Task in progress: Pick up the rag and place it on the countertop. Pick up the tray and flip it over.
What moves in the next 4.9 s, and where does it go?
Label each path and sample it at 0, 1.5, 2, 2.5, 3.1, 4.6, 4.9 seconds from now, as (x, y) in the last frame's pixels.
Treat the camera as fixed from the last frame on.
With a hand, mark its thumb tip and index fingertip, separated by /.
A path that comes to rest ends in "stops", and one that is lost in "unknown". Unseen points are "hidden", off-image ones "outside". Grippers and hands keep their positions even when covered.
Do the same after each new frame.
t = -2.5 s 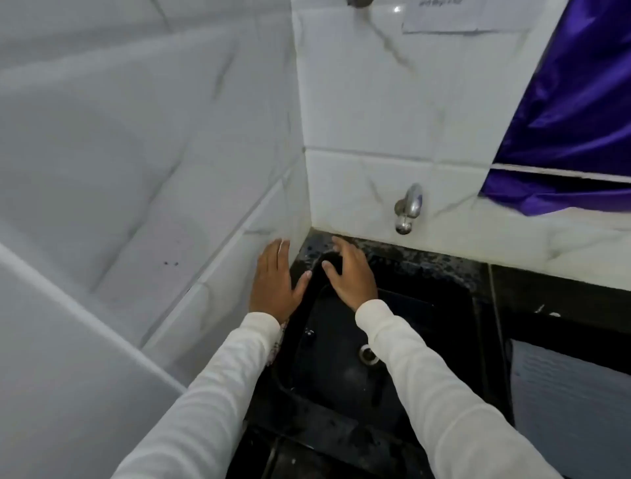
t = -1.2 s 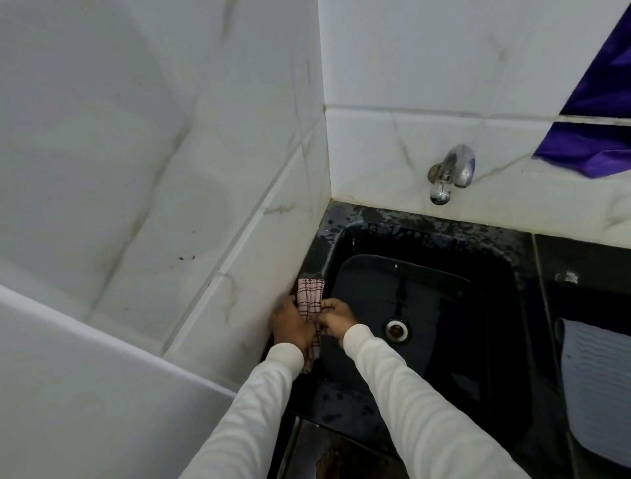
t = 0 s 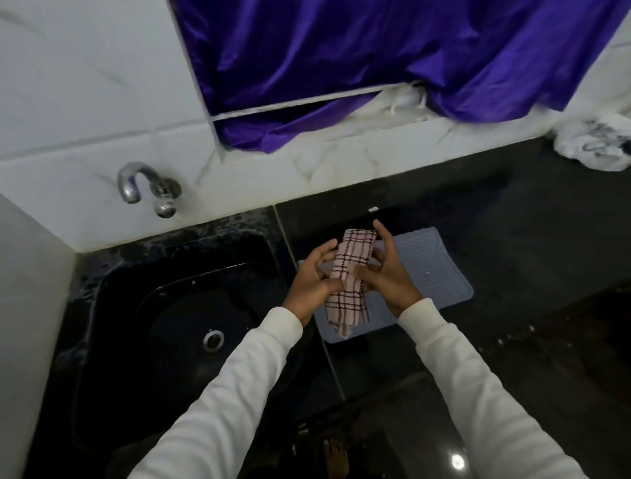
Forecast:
pink plaid rag: (350, 281) (482, 247) (475, 256) (471, 237) stops
gray-blue ridged silicone tray: (389, 283) (389, 283) (389, 283) (375, 288) (360, 262) (283, 237) (297, 236)
left hand: (346, 283)/(336, 243) (341, 284)/(325, 266) (333, 287)/(315, 272) (393, 299)/(390, 281) (400, 266)/(385, 250) (290, 247)/(294, 230) (323, 253)/(321, 232)
right hand: (351, 267)/(374, 223) (475, 238)/(464, 219) (479, 252)/(467, 235) (437, 241)/(438, 245) (377, 208)/(370, 205) (280, 169)/(272, 160) (305, 174)/(300, 167)

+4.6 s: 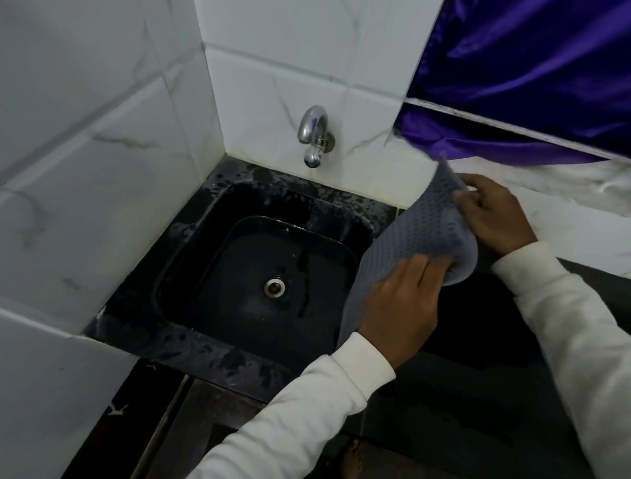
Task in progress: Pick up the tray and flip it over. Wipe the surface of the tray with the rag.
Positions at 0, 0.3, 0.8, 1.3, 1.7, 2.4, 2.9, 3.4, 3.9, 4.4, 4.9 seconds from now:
pink plaid rag: (616, 391) (616, 391) (616, 391) (616, 391) (616, 391) (595, 404) (600, 373) (502, 301) (433, 287) (442, 296) (453, 295)
gray-blue ridged silicone tray: (406, 252) (422, 260) (440, 277) (444, 332) (449, 336) (466, 342) stops
left hand: (426, 277)/(441, 262) (452, 302)/(466, 282) (488, 335)/(503, 314) (512, 439)/(526, 405) (520, 415)/(527, 402) (480, 373)/(491, 358) (389, 316)/(386, 296) (390, 302)/(393, 288) (397, 274)/(398, 260) (387, 279)/(390, 263) (410, 276)/(394, 271)
right hand: (459, 190)/(455, 176) (481, 209)/(477, 199) (516, 230)/(510, 219) (535, 320)/(534, 312) (542, 339)/(541, 335) (572, 378)/(583, 366) (594, 356)/(601, 340) (490, 284)/(491, 272) (410, 266)/(407, 260) (404, 275)/(403, 262) (448, 290)/(446, 276)

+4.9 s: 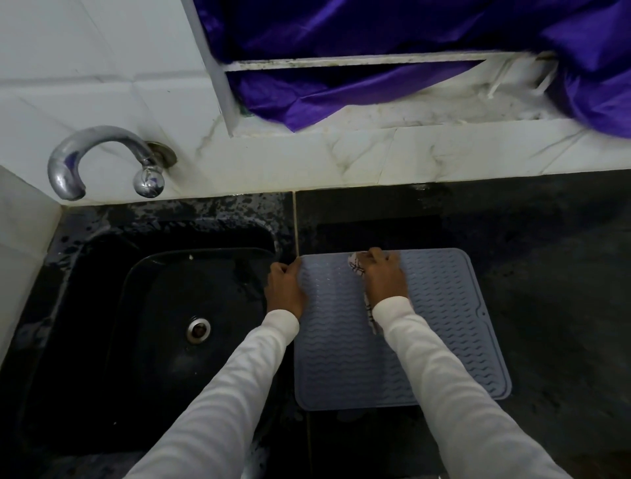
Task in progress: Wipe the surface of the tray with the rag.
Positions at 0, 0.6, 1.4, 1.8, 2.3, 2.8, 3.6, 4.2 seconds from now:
pink plaid rag: (367, 283) (336, 277) (379, 291) (335, 276) (413, 290) (388, 267) (385, 275) (367, 273)
left hand: (320, 275)/(303, 274) (301, 281)/(305, 255) (294, 287)/(302, 254) (299, 280)/(305, 256) (295, 282)/(302, 254) stops
right hand: (367, 271)/(362, 254) (312, 272)/(312, 259) (381, 266)/(378, 257) (316, 276)/(311, 257) (419, 268)/(414, 257) (390, 261)/(387, 250) (364, 278)/(356, 259) (347, 268)/(341, 251)

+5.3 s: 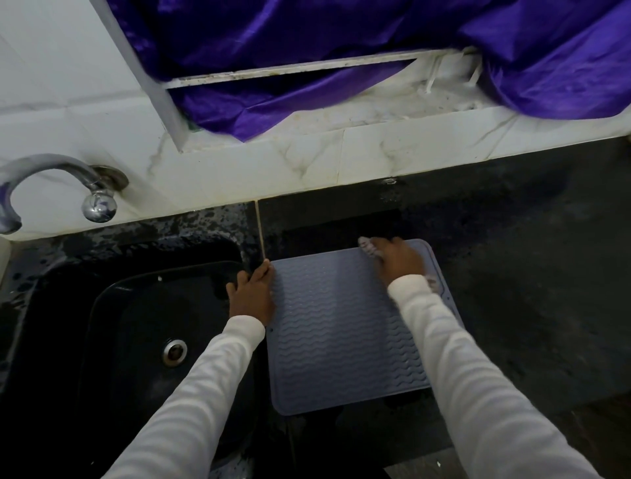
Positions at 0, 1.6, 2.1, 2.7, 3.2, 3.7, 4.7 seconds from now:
pink plaid rag: (389, 261) (307, 290) (349, 288) (321, 287) (366, 282) (315, 273) (409, 279)
left hand: (265, 293)/(270, 262) (265, 291)/(269, 273) stops
right hand: (371, 249)/(372, 241) (290, 283)/(291, 272) (348, 277)/(344, 259) (287, 297)/(281, 274) (363, 273)/(354, 258) (308, 277)/(299, 260) (415, 260)/(402, 248)

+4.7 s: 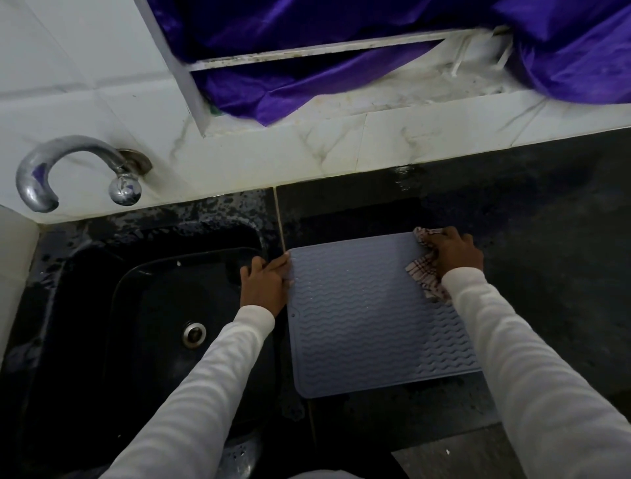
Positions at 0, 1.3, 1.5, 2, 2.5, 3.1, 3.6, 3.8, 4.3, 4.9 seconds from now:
pink plaid rag: (429, 267) (348, 267) (350, 272) (351, 265) (341, 273) (370, 266) (337, 280) (332, 269) (423, 266) (347, 282)
right hand: (435, 248)/(422, 235) (307, 271)/(305, 257) (306, 281)/(298, 263) (340, 267)/(330, 251) (293, 277)/(291, 266) (374, 270)/(362, 257) (302, 301)/(295, 282) (334, 277)/(327, 260) (428, 258)/(427, 245) (330, 297)/(317, 273)

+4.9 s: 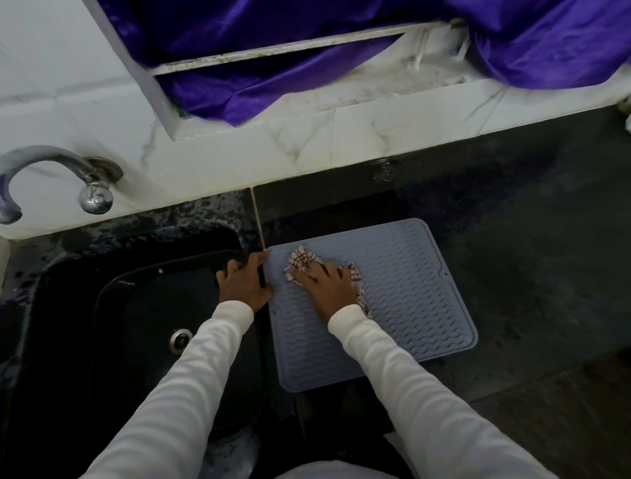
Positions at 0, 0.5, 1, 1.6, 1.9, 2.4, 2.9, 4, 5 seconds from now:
pink plaid rag: (327, 276) (380, 252) (313, 291) (352, 264) (356, 251) (307, 301) (381, 287) (315, 292) (355, 269)
left hand: (273, 284)/(265, 254) (272, 282)/(266, 253) (271, 291)/(266, 250) (274, 288)/(264, 252) (276, 288)/(264, 252) (272, 287)/(265, 251) (275, 288)/(264, 252) (282, 297)/(272, 254) (281, 296)/(271, 250)
right hand: (312, 291)/(297, 269) (389, 266)/(381, 248) (276, 297)/(280, 271) (352, 281)/(347, 255) (363, 267)/(354, 246) (292, 305)/(281, 278) (377, 277)/(377, 255) (294, 308)/(290, 282) (325, 260)/(321, 246)

